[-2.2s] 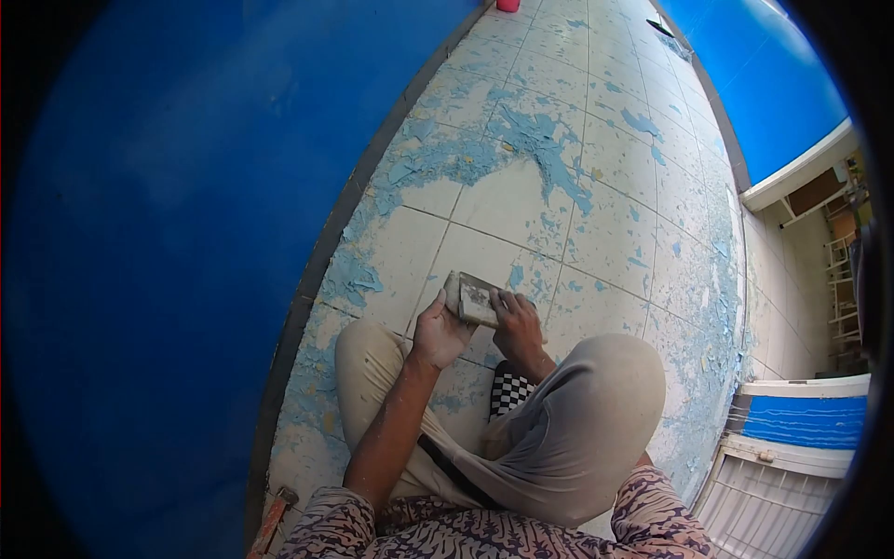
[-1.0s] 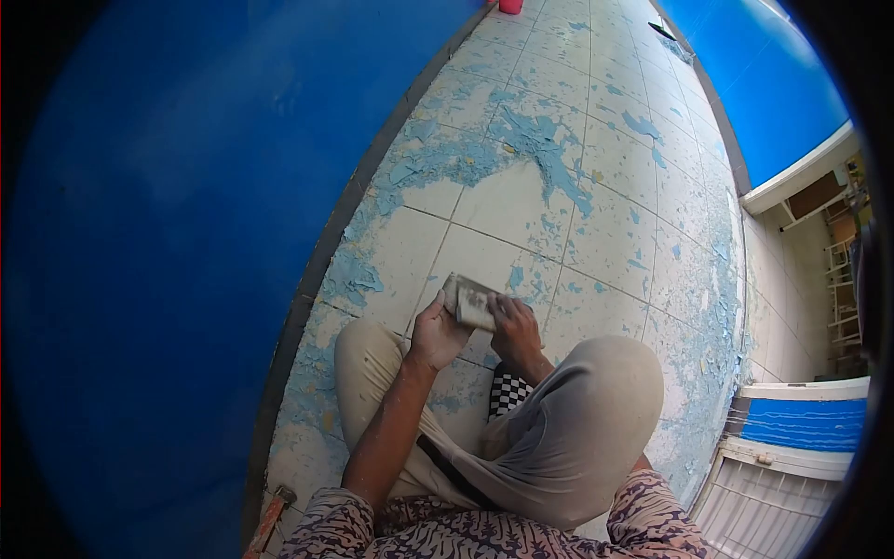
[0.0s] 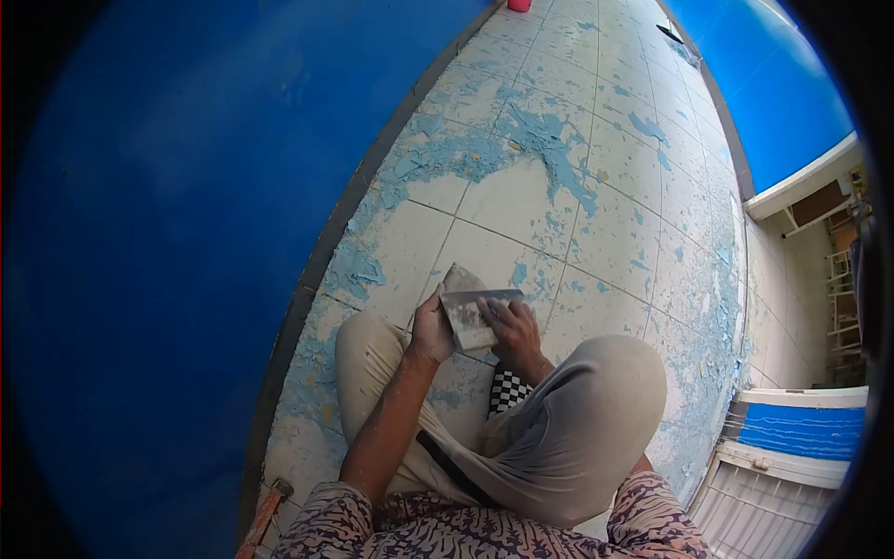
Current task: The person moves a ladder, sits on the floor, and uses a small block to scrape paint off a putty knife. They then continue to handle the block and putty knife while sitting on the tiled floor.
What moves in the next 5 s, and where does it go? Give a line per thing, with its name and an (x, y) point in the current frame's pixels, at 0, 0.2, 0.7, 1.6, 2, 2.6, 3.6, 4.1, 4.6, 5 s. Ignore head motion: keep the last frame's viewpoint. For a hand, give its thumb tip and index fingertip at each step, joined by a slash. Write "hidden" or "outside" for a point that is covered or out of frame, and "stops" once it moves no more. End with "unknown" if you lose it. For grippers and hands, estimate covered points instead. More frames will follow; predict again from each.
wide metal putty knife: (478, 316) (481, 310) (482, 310) (462, 326) (470, 318) (470, 320) (520, 302) (515, 304) (526, 312) (522, 313)
small gray-brown block: (460, 281) (464, 280) (466, 280) (469, 270) (469, 271) (467, 273) (481, 298) (494, 296) (510, 304) (482, 297)
left hand: (444, 286)/(474, 279) (441, 285)/(474, 279) (442, 288)/(482, 285) (445, 282)/(482, 277) (440, 284)/(475, 277) (446, 284)/(485, 279) (477, 295)/(479, 292) (496, 303)/(496, 303) (504, 305)/(505, 305) (492, 299)/(474, 284)
right hand: (499, 329)/(484, 299) (497, 324)/(488, 291) (486, 328)/(478, 301) (471, 350)/(457, 333) (477, 341)/(466, 317) (475, 344)/(462, 325) (524, 306)/(518, 294) (514, 299)/(531, 280) (524, 293)/(533, 281) (523, 290)/(532, 284)

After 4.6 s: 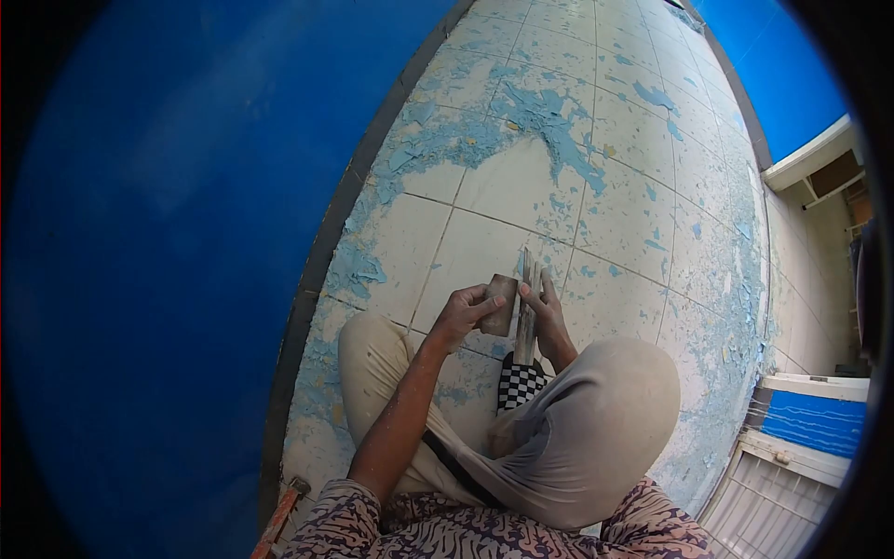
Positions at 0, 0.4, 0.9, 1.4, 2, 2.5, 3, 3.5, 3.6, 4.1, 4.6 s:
wide metal putty knife: (528, 305) (525, 306) (511, 311) (491, 304) (453, 304) (437, 284) (491, 303) (507, 286) (511, 284) (524, 309) (527, 322)
small gray-brown block: (499, 303) (474, 294) (450, 303) (450, 303) hidden hidden (562, 294) (567, 298) (574, 292) (583, 290) (567, 301)
left hand: (502, 300)/(505, 298) (492, 292)/(474, 277) (506, 300)/(510, 290) (459, 271)/(500, 274) (424, 276)/(471, 269) (420, 273)/(436, 265) (489, 289)/(485, 287) (493, 288)/(498, 282) (496, 287)/(502, 277) (511, 304)/(514, 304) (523, 339)/(521, 323)
right hand: (521, 287)/(536, 271) (522, 283)/(537, 273) (510, 286)/(521, 273) (493, 288)/(501, 268) (487, 279)/(489, 264) (472, 318)/(474, 308) (567, 285)/(570, 278) (547, 301)/(564, 287) (551, 297)/(565, 285) (566, 291)/(582, 274) (553, 304)/(558, 291)

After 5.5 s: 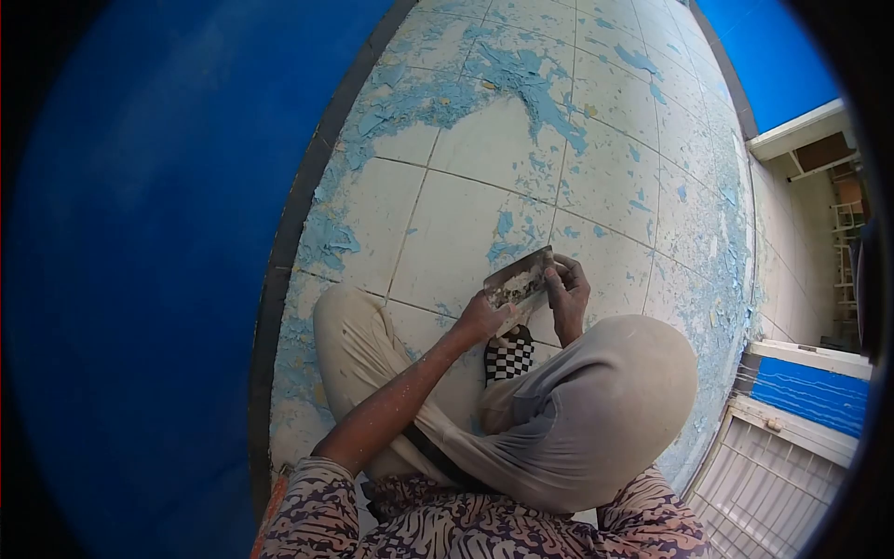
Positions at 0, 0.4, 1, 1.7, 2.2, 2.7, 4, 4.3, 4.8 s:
wide metal putty knife: (520, 289) (509, 282) (504, 278) (506, 272) (506, 278) (514, 289) (507, 296) (510, 296) (515, 295)
small gray-brown block: (557, 270) (544, 266) (541, 285) (514, 278) (551, 267) (556, 271) (530, 274) (528, 278) (527, 287)
left hand: (515, 307)/(511, 297) (511, 290)/(504, 295) (485, 283)/(458, 298) (511, 286)/(513, 273) (493, 290)/(451, 249) (497, 287)/(490, 278) (510, 303)/(509, 307) stops
right hand: (551, 266)/(550, 257) (555, 258)/(544, 252) (542, 268)/(538, 267) (518, 270)/(514, 271) (549, 263)/(541, 261) (556, 273)/(558, 260) (526, 272)/(525, 266) (517, 280)/(517, 277) (531, 286)/(531, 282)

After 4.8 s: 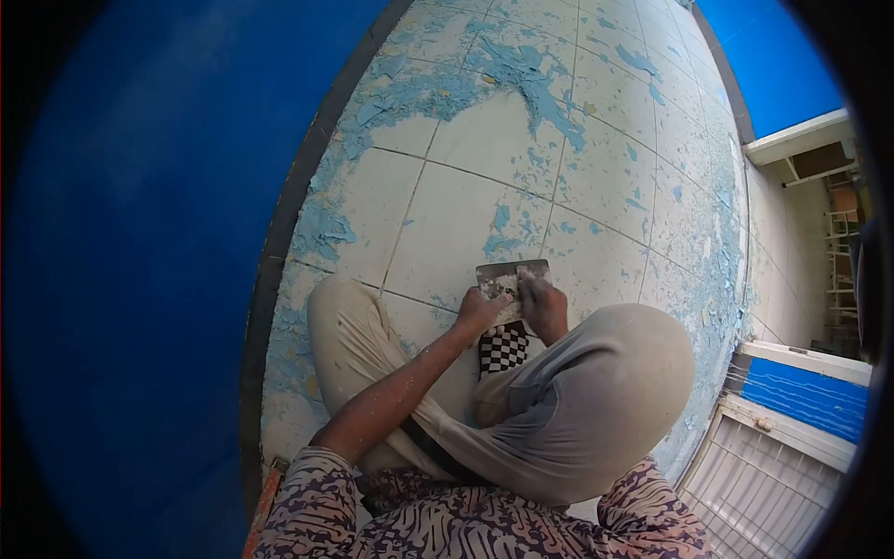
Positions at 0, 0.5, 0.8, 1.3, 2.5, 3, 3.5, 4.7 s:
wide metal putty knife: (511, 289) (509, 288) (507, 287) (509, 287) (512, 287) (508, 286) (517, 283) (502, 238)
small gray-brown block: (524, 281) (527, 277) (518, 279) (529, 269) (534, 270) (511, 272) (486, 269) (566, 251)
left hand: (511, 293)/(505, 304) (508, 296)/(497, 301) (508, 292)/(500, 298) (509, 294)/(502, 299) (511, 291)/(503, 296) (510, 292)/(501, 301) (509, 299)/(499, 312) (473, 275)/(497, 235)
right hand: (528, 281)/(527, 277) (531, 271)/(531, 270) (517, 274)/(517, 278) (516, 274)/(516, 270) (524, 263)/(525, 267) (506, 274)/(504, 272) (489, 279)/(486, 265) (579, 258)/(563, 251)

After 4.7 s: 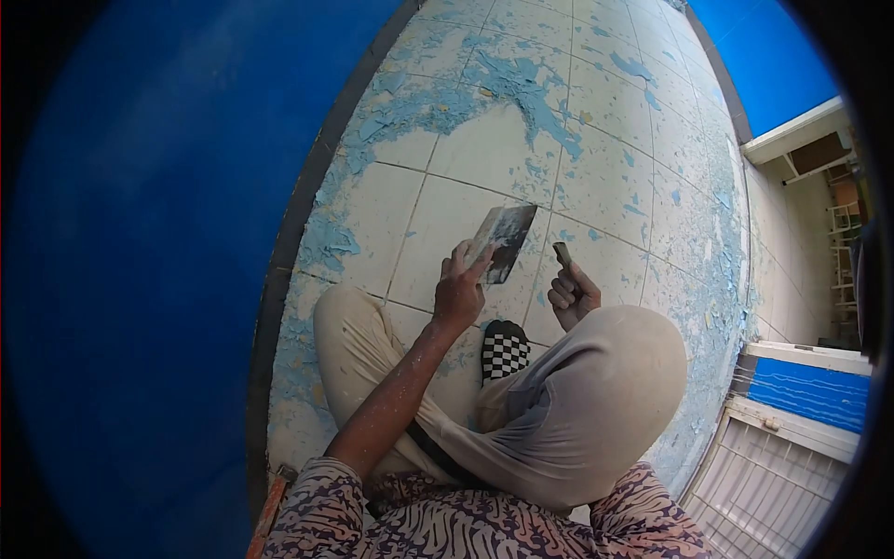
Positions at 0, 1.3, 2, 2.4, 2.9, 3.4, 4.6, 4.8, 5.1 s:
wide metal putty knife: (500, 246) (483, 269) (477, 258) (518, 238) (560, 267) (545, 267) (537, 268) (538, 267) (531, 271)
small gray-brown block: (563, 257) (538, 269) (532, 284) (504, 266) (469, 244) (467, 253) (461, 265) stops
left hand: (473, 283)/(495, 243) (476, 253)/(492, 251) (454, 238)/(478, 233) (459, 239)/(483, 241) (476, 252)/(466, 234) (477, 263)/(466, 265) (473, 252)/(472, 250) (472, 247)/(474, 248) (473, 249)/(474, 256)
right hand: (576, 263)/(560, 257) (551, 257)/(532, 257) (546, 261)/(518, 256) (549, 268)/(542, 252) (576, 263)/(569, 253) (543, 275)/(545, 263) (533, 275)/(537, 263) stops

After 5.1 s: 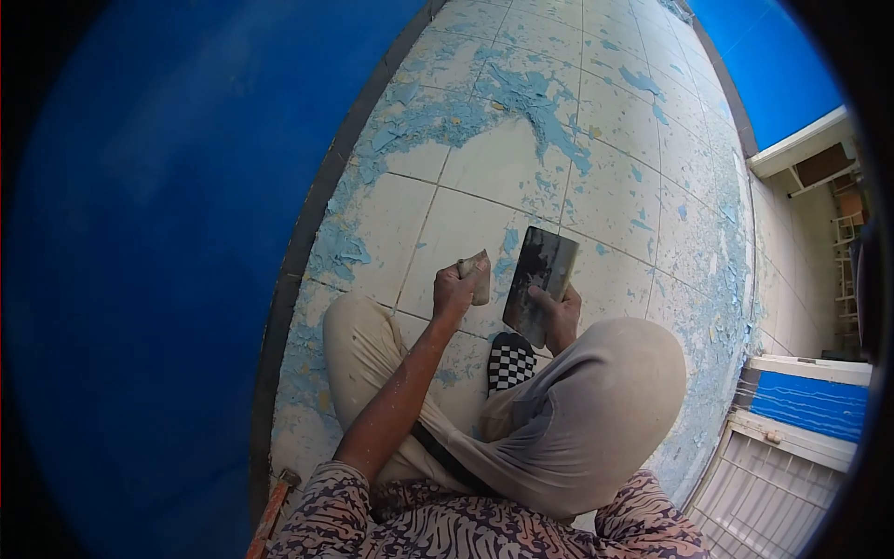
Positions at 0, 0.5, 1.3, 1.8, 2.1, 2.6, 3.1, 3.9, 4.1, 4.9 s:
wide metal putty knife: (539, 285) (542, 264) (491, 296) (489, 318) (486, 322) (491, 309) (497, 296) (492, 317) (495, 306) (495, 293)
small gray-brown block: (476, 278) (485, 285) (478, 258) (482, 259) (483, 256) (479, 257) stops
left hand: (483, 262)/(484, 269) (482, 269)/(488, 266) (464, 260)/(504, 259) (461, 259)/(500, 257) (461, 257)/(498, 255) (460, 257)/(496, 255) (457, 258)/(494, 254) (453, 256)/(491, 253) stops
right hand: (535, 286)/(540, 275) (533, 277)/(540, 266) (496, 310)/(490, 284) (493, 318)/(488, 298) (488, 325)/(480, 309) (492, 314)/(488, 295) (494, 315)/(487, 294) (494, 315)/(490, 297) (499, 303)/(499, 283) (496, 306)/(493, 287)

